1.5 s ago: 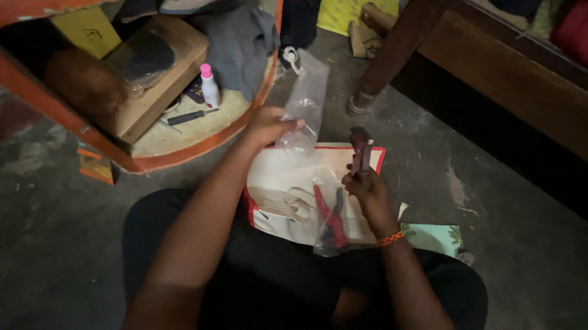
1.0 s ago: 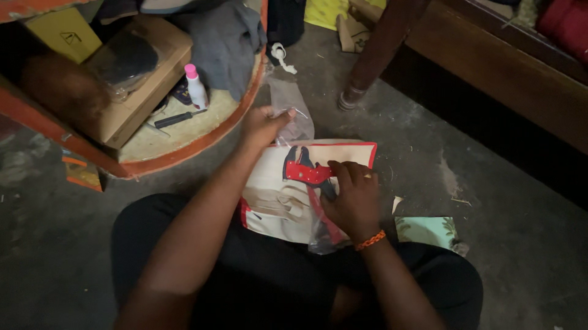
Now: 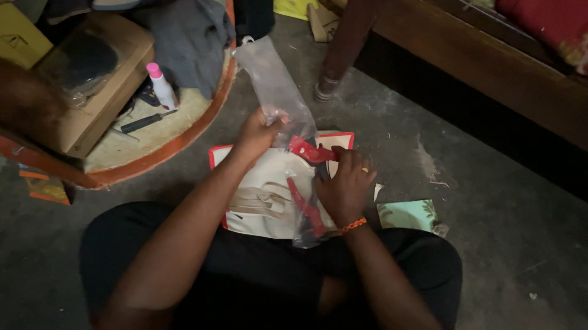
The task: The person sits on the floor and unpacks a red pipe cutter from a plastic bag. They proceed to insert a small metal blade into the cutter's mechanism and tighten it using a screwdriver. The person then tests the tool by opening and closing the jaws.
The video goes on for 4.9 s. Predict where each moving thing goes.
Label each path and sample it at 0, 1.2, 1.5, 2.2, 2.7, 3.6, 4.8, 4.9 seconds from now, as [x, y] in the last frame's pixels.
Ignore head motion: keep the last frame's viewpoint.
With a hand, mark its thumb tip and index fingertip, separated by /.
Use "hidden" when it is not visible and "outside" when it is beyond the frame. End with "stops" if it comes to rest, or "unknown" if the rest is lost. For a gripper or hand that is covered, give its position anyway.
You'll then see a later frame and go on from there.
empty clear plastic bag: [276, 90] [292, 74] [290, 72] [296, 114] [281, 122] stops
left hand: [284, 118]/[285, 114] [303, 129]/[304, 118] [303, 123]/[287, 102] [287, 130]/[283, 119] [322, 152]/[328, 149] [332, 159]/[335, 155] stops
right hand: [320, 172]/[337, 149] [315, 168]/[312, 158] [316, 169]/[304, 156] [318, 172]/[306, 153] [366, 144]/[352, 163] [365, 145]/[352, 157] stops

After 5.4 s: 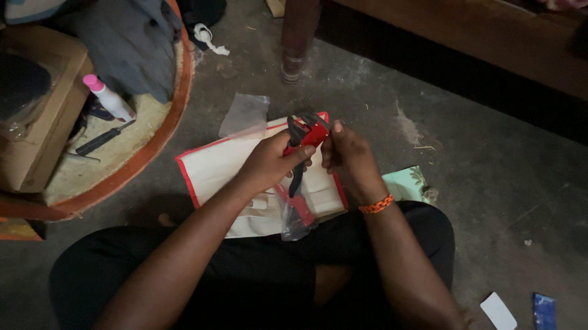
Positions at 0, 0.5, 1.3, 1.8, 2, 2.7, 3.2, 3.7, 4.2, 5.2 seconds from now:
left hand: [311, 148]/[309, 144] [309, 145]/[310, 144] [310, 146]/[311, 146] [310, 147]/[310, 146] [310, 147]/[308, 146] [309, 147]/[310, 146] [309, 149]/[308, 147] [306, 137]/[311, 135] [317, 145]/[318, 137] [318, 147]/[318, 137]
right hand: [340, 123]/[328, 145] [328, 135]/[329, 133] [330, 131]/[329, 134] [337, 125]/[329, 140] [335, 125]/[329, 140] [336, 129]/[331, 132] [330, 134]/[327, 136] [325, 132]/[327, 124] [300, 164]/[294, 166] [297, 166]/[291, 162]

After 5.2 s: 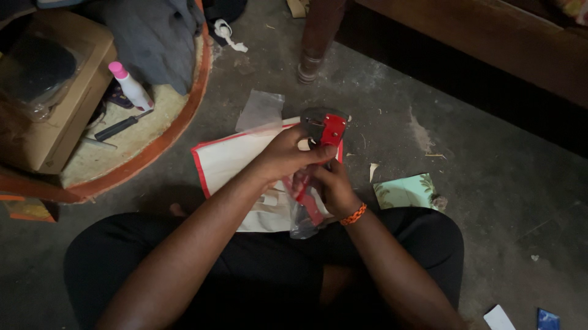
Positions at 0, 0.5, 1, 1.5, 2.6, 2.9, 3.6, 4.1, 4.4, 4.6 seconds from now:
red and black cutter tool: [323, 148] [323, 148] [327, 147] [329, 149] [334, 147] [335, 147] [333, 147] [317, 154] [300, 158] [294, 162]
left hand: [331, 149]/[331, 139] [330, 149]/[325, 148] [315, 131]/[312, 104] [306, 123]/[312, 111] [307, 128]/[313, 111] [308, 128]/[314, 111] [311, 128]/[296, 105] [299, 111]/[306, 105] [300, 127]/[297, 124] [298, 135]/[297, 129]
right hand: [308, 167]/[302, 163] [308, 166]/[301, 169] [314, 161]/[299, 160] [315, 162]/[301, 169] [319, 157]/[314, 169] [318, 156]/[314, 169] [315, 159]/[310, 169] [300, 170]/[302, 181] [293, 179]/[295, 191] [290, 182]/[294, 191]

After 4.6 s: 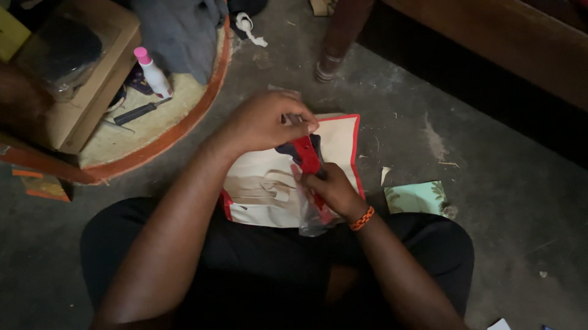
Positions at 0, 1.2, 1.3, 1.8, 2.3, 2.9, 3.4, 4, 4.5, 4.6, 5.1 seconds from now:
red and black cutter tool: [309, 158] [313, 156] [314, 156] [314, 155] [323, 135] [338, 135] [341, 144] [343, 148] stops
left hand: [315, 131]/[314, 125] [315, 119]/[320, 121] [316, 119]/[321, 119] [315, 117]/[319, 111] [344, 149]/[342, 139] [342, 151]/[330, 126] [348, 162]/[335, 138] [349, 164]/[335, 138] stops
right hand: [302, 177]/[305, 187] [305, 172]/[310, 184] [305, 172]/[311, 185] [309, 169]/[311, 181] [306, 165]/[316, 142] [369, 128]/[375, 127] [381, 127]/[379, 129] [382, 128]/[374, 138] [388, 128]/[379, 139] [390, 126]/[380, 143] [386, 127]/[373, 141]

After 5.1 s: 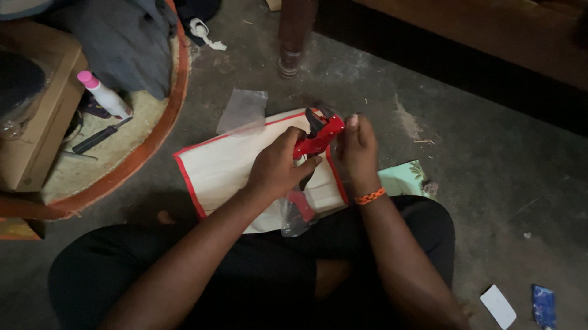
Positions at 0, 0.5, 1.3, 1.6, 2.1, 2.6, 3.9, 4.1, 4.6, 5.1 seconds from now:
red and black cutter tool: [315, 144] [307, 144] [309, 143] [308, 144] [312, 147] [310, 145] [304, 153] [304, 153] [310, 148] [325, 145]
left hand: [320, 161]/[303, 138] [315, 159]/[301, 135] [315, 158]/[300, 137] [316, 159]/[300, 138] [317, 160]/[303, 138] [316, 158]/[302, 136] [295, 149]/[296, 164] [298, 150]/[297, 164] [316, 159]/[312, 154] [329, 167]/[314, 140]
right hand: [353, 116]/[343, 131] [350, 116]/[342, 130] [347, 118]/[339, 128] [350, 115]/[337, 133] [349, 117]/[339, 127] [344, 118]/[339, 127] [330, 126]/[334, 114] [335, 124]/[336, 116] [347, 127]/[346, 120] [354, 121]/[353, 115]

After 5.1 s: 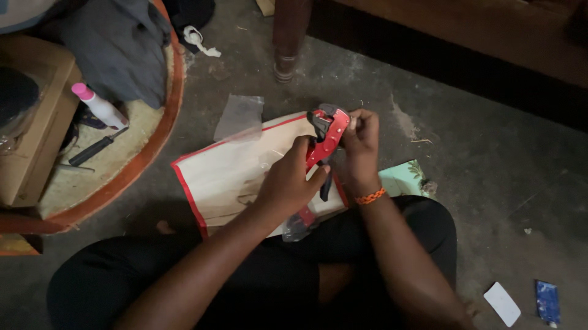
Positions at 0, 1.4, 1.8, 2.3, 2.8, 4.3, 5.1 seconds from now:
red and black cutter tool: [323, 147] [319, 150] [312, 149] [319, 146] [318, 151] [315, 155] [309, 155]
left hand: [329, 168]/[313, 141] [317, 167]/[311, 139] [312, 168]/[315, 146] [298, 177]/[332, 164] [311, 176]/[327, 179] [310, 186]/[325, 185] [306, 183]/[315, 184]
right hand: [351, 121]/[351, 116] [357, 118]/[344, 133] [345, 124]/[339, 127] [356, 124]/[346, 127] [355, 125]/[346, 128] [353, 121]/[348, 141] [342, 122]/[343, 124]

